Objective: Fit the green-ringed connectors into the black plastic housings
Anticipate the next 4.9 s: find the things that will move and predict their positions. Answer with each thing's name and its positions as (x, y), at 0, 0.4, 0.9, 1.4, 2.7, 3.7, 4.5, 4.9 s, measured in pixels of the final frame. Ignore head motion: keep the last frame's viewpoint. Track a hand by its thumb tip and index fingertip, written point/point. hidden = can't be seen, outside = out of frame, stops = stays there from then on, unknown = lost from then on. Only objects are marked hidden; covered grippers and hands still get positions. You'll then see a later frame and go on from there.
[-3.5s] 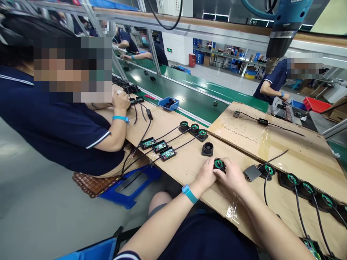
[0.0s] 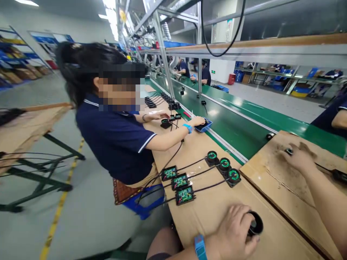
black plastic housing: (253, 224) (250, 223) (249, 220) (235, 230) (240, 239) (234, 240) (244, 248) (247, 252)
green-ringed connector with cable: hidden (287, 153) (285, 165) outside outside (242, 247) (253, 256) (255, 256)
left hand: (255, 241)/(254, 222) (248, 233)/(254, 217) (250, 229)/(249, 206) (240, 244)/(237, 223) (244, 258)/(246, 239) outside/(238, 219) outside/(237, 223) outside/(250, 232)

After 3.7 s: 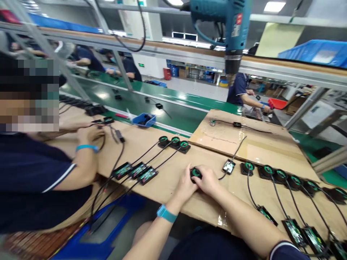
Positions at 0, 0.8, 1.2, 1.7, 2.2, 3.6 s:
black plastic housing: (194, 176) (200, 175) (201, 175) (204, 176) (202, 173) (193, 154)
green-ringed connector with cable: (196, 172) (202, 172) (202, 170) (204, 172) (202, 171) (193, 149)
left hand: (199, 181)/(192, 163) (194, 179)/(191, 163) (206, 180)/(198, 163) (204, 181)/(204, 166) (203, 179)/(205, 168) (194, 162)/(190, 160)
right hand: (195, 177)/(195, 169) (202, 178)/(203, 167) (207, 177)/(207, 171) (204, 180)/(204, 169) (203, 178)/(203, 169) (200, 188)/(199, 181)

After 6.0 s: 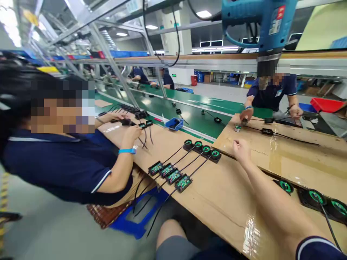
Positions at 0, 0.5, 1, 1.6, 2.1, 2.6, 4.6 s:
green-ringed connector with cable: (237, 128) (235, 134) (233, 147) (234, 207) (239, 200) (234, 195) (222, 194)
black plastic housing: hidden hidden hidden (214, 182) (215, 183) hidden (217, 195)
right hand: (235, 143)/(234, 142) (238, 136)/(237, 129) (233, 149)/(231, 145) (232, 212)/(231, 203) (238, 204)/(232, 193) (230, 199)/(231, 194) (220, 202)/(219, 188)

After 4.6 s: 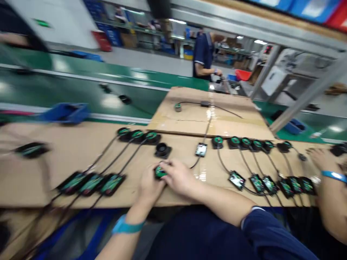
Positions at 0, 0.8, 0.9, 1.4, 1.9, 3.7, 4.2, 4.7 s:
green-ringed connector with cable: (160, 171) (162, 169) (161, 168) (162, 168) (168, 167) (84, 137) (94, 130) (94, 130)
black plastic housing: (158, 175) (161, 173) (161, 172) (163, 172) (167, 171) (90, 141) (100, 135) (100, 135)
green-ringed connector with cable: (178, 108) (178, 108) (178, 108) (178, 108) (178, 108) (178, 108) (176, 116) (175, 127)
left hand: (162, 175)/(159, 166) (160, 173)/(159, 165) (162, 173)/(159, 164) (166, 174)/(160, 162) (145, 181)/(139, 161) (89, 143)/(90, 132) (77, 132)/(77, 117) (160, 158)/(163, 137)
right hand: (161, 180)/(158, 168) (157, 179)/(161, 166) (162, 175)/(163, 162) (162, 176)/(158, 166) (167, 172)/(166, 163) (20, 226)/(24, 207) (169, 110)/(165, 103) (174, 131)/(175, 127)

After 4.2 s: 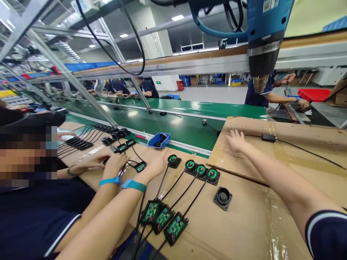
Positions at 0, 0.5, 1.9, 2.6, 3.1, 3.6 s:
black plastic housing: (223, 197) (226, 199) (239, 242) (234, 227) (236, 226) (236, 232)
green-ringed connector with cable: (241, 156) (245, 177) (246, 244) (242, 230) (244, 229) (244, 235)
left hand: (166, 162)/(168, 148) (224, 212)/(228, 183) (234, 240)/(238, 225) outside/(215, 212) outside/(212, 212) (244, 240)/(241, 219)
right hand: (231, 147)/(227, 139) (243, 181)/(243, 174) (237, 247)/(240, 230) (234, 236)/(232, 219) (236, 237)/(236, 219) (284, 221)/(265, 202)

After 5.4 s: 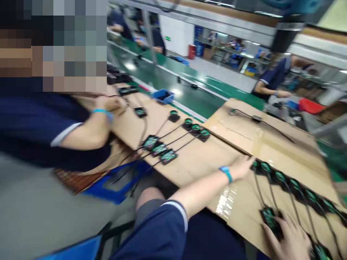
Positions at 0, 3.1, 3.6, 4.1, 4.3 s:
green-ringed connector with cable: (255, 164) hidden (262, 166) (262, 166) hidden
pair of black plastic housings: hidden hidden hidden (172, 171) (201, 160)

